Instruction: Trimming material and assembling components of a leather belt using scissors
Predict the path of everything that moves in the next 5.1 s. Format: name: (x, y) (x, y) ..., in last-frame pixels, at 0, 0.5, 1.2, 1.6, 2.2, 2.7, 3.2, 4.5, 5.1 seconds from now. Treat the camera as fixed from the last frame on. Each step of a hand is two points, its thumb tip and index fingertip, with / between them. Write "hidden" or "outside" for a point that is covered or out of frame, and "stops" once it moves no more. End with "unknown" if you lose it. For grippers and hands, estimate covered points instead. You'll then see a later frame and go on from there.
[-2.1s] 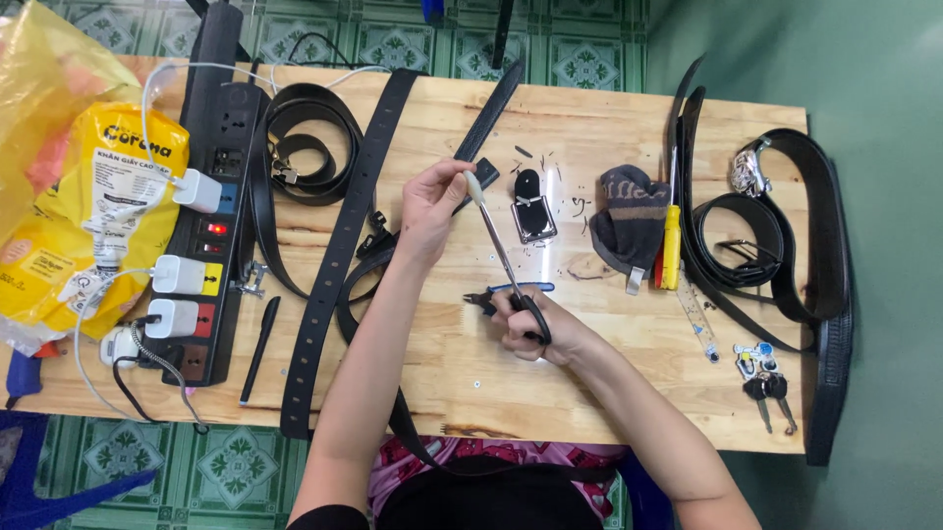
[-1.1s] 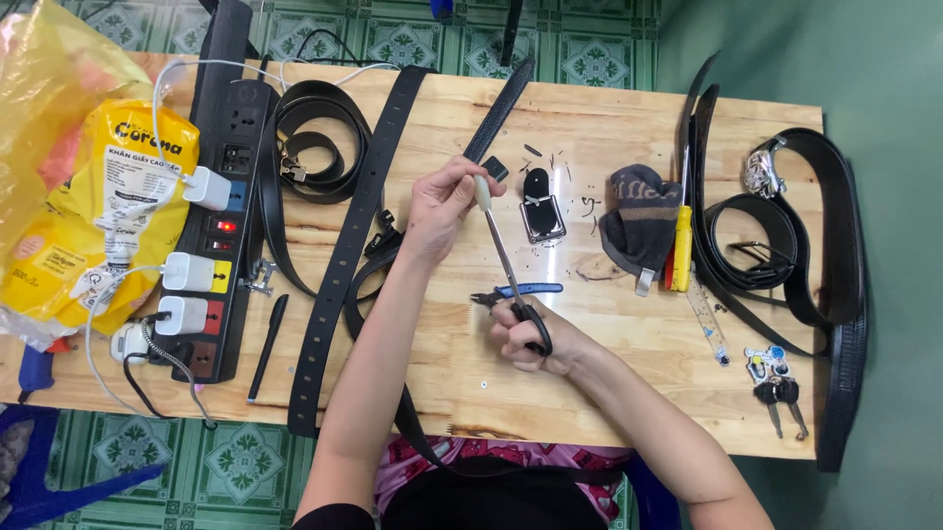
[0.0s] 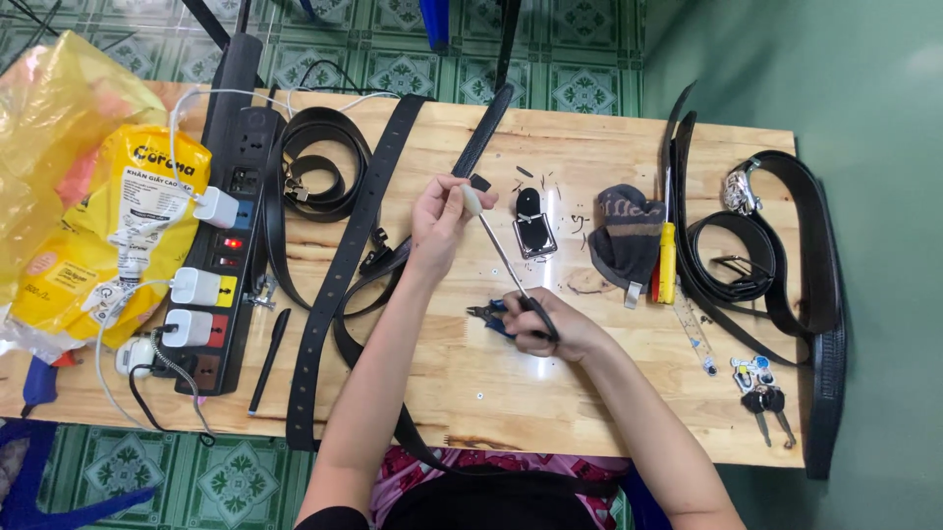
black-handled scissors: (519, 284) (521, 284) (518, 302) (545, 259) (528, 265) (524, 270) (525, 271) (523, 272) (518, 276)
small translucent whitish disc: (471, 199) (478, 196) (450, 185) (453, 185) (467, 201) (466, 207) stops
left hand: (457, 187)/(467, 185) (466, 189)/(473, 189) (431, 176)/(437, 175) (442, 177)/(452, 167) (453, 190)/(467, 179) (457, 194)/(467, 182) (463, 196)/(465, 179) (477, 201)/(471, 177) (468, 193)/(471, 178)
right hand: (506, 327)/(525, 317) (500, 317)/(532, 317) (508, 339)/(531, 341) (529, 288)/(554, 285) (534, 290)/(548, 271) (534, 299)/(545, 277) (532, 302)/(545, 275) (536, 302)/(544, 281) (533, 316)/(534, 304)

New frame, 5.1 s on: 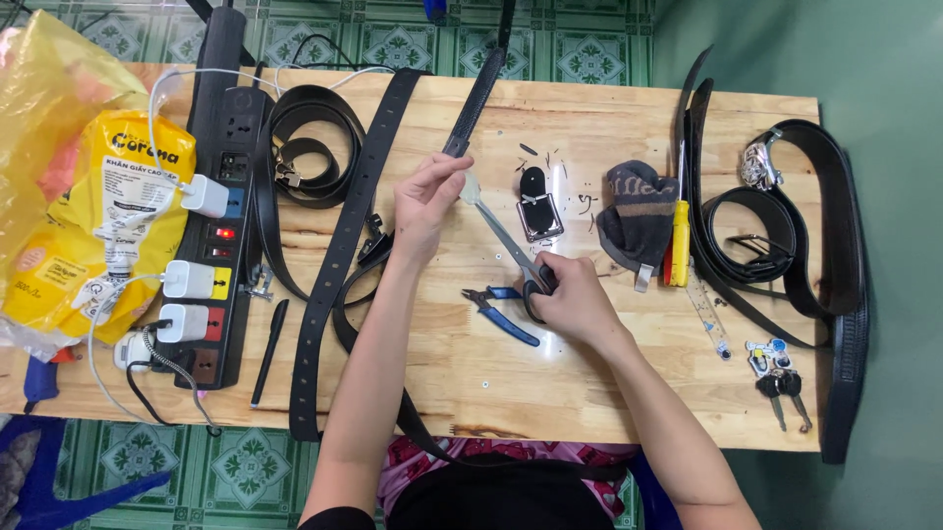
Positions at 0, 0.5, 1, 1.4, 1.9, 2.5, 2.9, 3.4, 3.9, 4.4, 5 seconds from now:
black-handled scissors: (520, 258) (525, 264) (530, 267) (527, 269) (523, 269) (518, 273) (519, 274) (523, 262) (537, 243) (529, 254) (513, 245)
left hand: (465, 172)/(468, 156) (466, 171)/(477, 166) (470, 177)/(480, 171) (460, 177)/(475, 176) (466, 184)/(480, 185) (457, 184)/(472, 186) (458, 185)/(472, 188) (464, 178)/(478, 170) (473, 183)/(468, 161) (468, 179)/(469, 164) (456, 168)/(454, 153)
right hand: (536, 299)/(537, 286) (516, 301)/(533, 301) (515, 299)/(538, 312) (517, 300)/(537, 315) (511, 302)/(534, 315) (503, 311)/(531, 316) (507, 307)/(530, 319) (499, 298)/(532, 302) (558, 273)/(556, 248) (545, 289)/(548, 269) (523, 284)/(536, 268)

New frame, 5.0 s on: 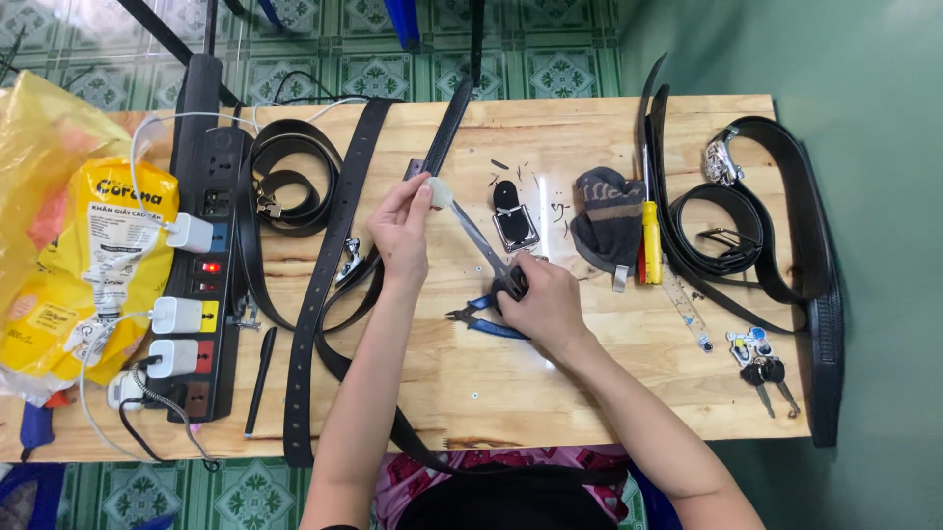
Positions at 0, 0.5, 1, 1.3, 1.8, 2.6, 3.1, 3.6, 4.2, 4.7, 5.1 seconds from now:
black-handled scissors: (491, 258) (514, 256) (513, 254) (510, 253) (511, 257) (502, 259) (500, 261) (499, 261) (504, 267) stops
small translucent whitish disc: (438, 193) (455, 199) (441, 192) (443, 195) (443, 195) (444, 196) (444, 198) (446, 199) (451, 204) (454, 209) (455, 212)
left hand: (429, 189)/(426, 175) (452, 206)/(437, 206) (432, 193)/(425, 176) (433, 194)/(428, 178) (439, 194)/(432, 176) (446, 195)/(434, 173) (449, 194)/(436, 173) (452, 195)/(438, 174) (455, 202)/(447, 182) stops
right hand: (504, 295)/(514, 278) (515, 287)/(528, 261) (515, 287)/(531, 259) (513, 290)/(528, 263) (513, 291)/(529, 264) (506, 293)/(517, 269) (503, 296)/(515, 270) (502, 300)/(513, 274) (517, 305)/(526, 287) (520, 307)/(529, 291) (526, 307)/(529, 287)

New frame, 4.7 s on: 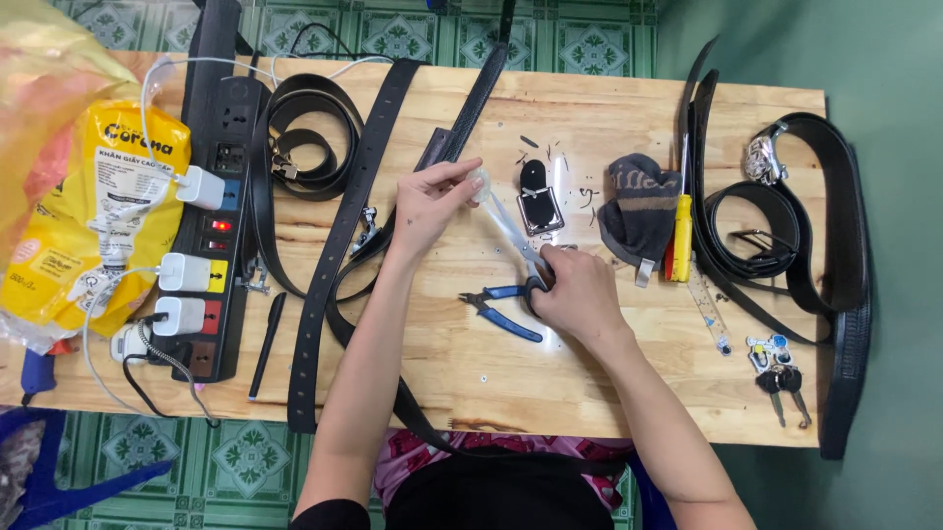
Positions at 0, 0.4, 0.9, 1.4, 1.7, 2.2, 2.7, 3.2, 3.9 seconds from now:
black-handled scissors: (526, 252) (530, 253) (532, 253) (518, 267) (534, 242) (558, 234) (602, 218) (514, 262) (513, 264)
small translucent whitish disc: (479, 184) (480, 187) (479, 187) (469, 187) (468, 180) (466, 170) (460, 174) stops
left hand: (483, 182)/(478, 158) (482, 184)/(479, 160) (481, 182)/(478, 161) (469, 176)/(471, 167) (452, 149)/(444, 153) (453, 159)/(457, 158) (442, 160)/(453, 156) (443, 151)/(461, 157) (440, 151)/(456, 158)
right hand: (537, 292)/(548, 276) (544, 293)/(549, 272) (553, 289)/(548, 260) (501, 300)/(527, 295) (529, 287)/(543, 275) (525, 258)/(539, 222) (540, 245)/(565, 242) (505, 293)/(510, 304) (506, 292)/(513, 303)

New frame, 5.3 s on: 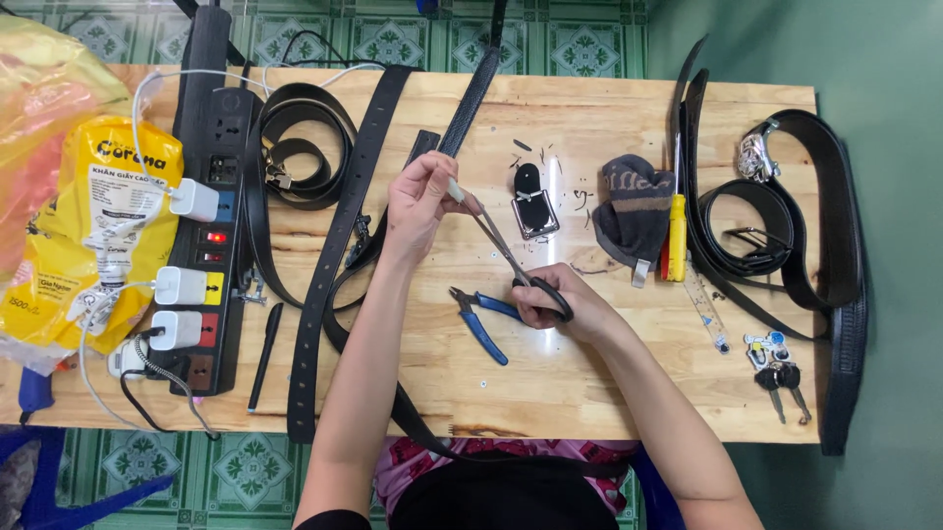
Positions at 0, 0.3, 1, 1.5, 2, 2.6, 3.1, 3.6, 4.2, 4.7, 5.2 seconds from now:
black-handled scissors: (516, 266) (518, 261) (585, 216) (601, 210) (606, 221) (613, 227) (614, 232) (624, 214) (533, 252) (518, 256) (518, 259)
small translucent whitish disc: (455, 190) (464, 184) (515, 221) (530, 244) (530, 245) (539, 231) (548, 224) (552, 222) (486, 175) (473, 167) (467, 171)
left hand: (440, 163)/(453, 173) (450, 167)/(459, 166) (506, 205)/(512, 200) (528, 227)/(533, 228) (529, 226)/(534, 229) (534, 216)/(546, 207) (553, 238)/(542, 222) (553, 231)/(546, 216) (485, 188)/(479, 157) (477, 184)/(467, 149) (472, 188)/(462, 152)
right hand: (510, 290)/(529, 313) (510, 290)/(525, 305) (533, 245)/(546, 232) (530, 251)/(545, 233) (536, 250)/(555, 242) (542, 237)/(563, 237) (547, 232)/(567, 236) (551, 226)/(567, 226) (527, 283)/(527, 303) (512, 298)/(525, 312) (510, 299)/(523, 312)

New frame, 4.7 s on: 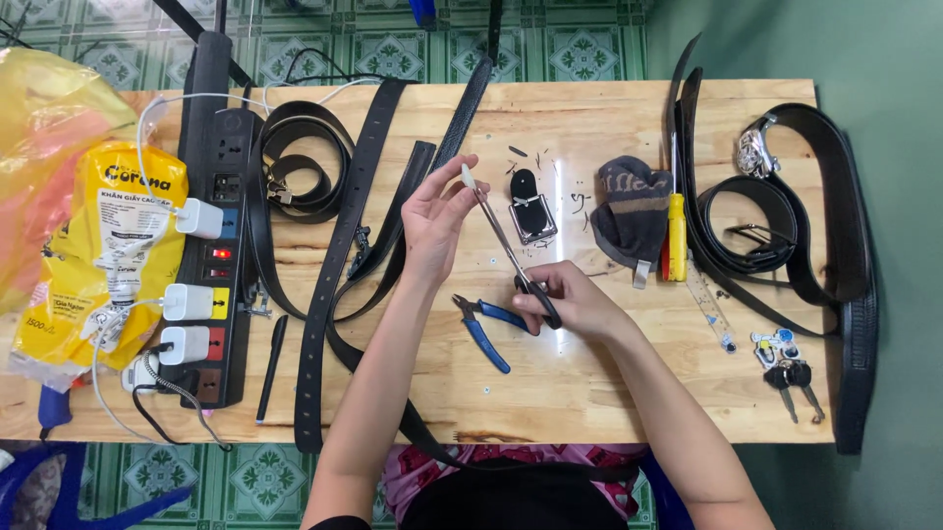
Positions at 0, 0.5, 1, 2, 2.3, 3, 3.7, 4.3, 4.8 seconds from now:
black-handled scissors: (514, 262) (514, 264) (516, 267) (530, 269) (513, 268) (505, 273) (500, 275) stops
small translucent whitish disc: (467, 175) (462, 180) (460, 190) (463, 198) (451, 192) (446, 195) stops
left hand: (472, 192)/(461, 158) (467, 196)/(456, 161) (459, 195)/(455, 168) (471, 207)/(469, 179) (447, 194)/(452, 165) (445, 202)/(441, 178) (439, 200)/(435, 178) stops
right hand: (510, 304)/(524, 317) (508, 304)/(522, 317) (518, 307)/(532, 327) (539, 289)/(550, 317) (504, 308)/(526, 320) (496, 307)/(530, 327) (488, 311)/(520, 326) stops

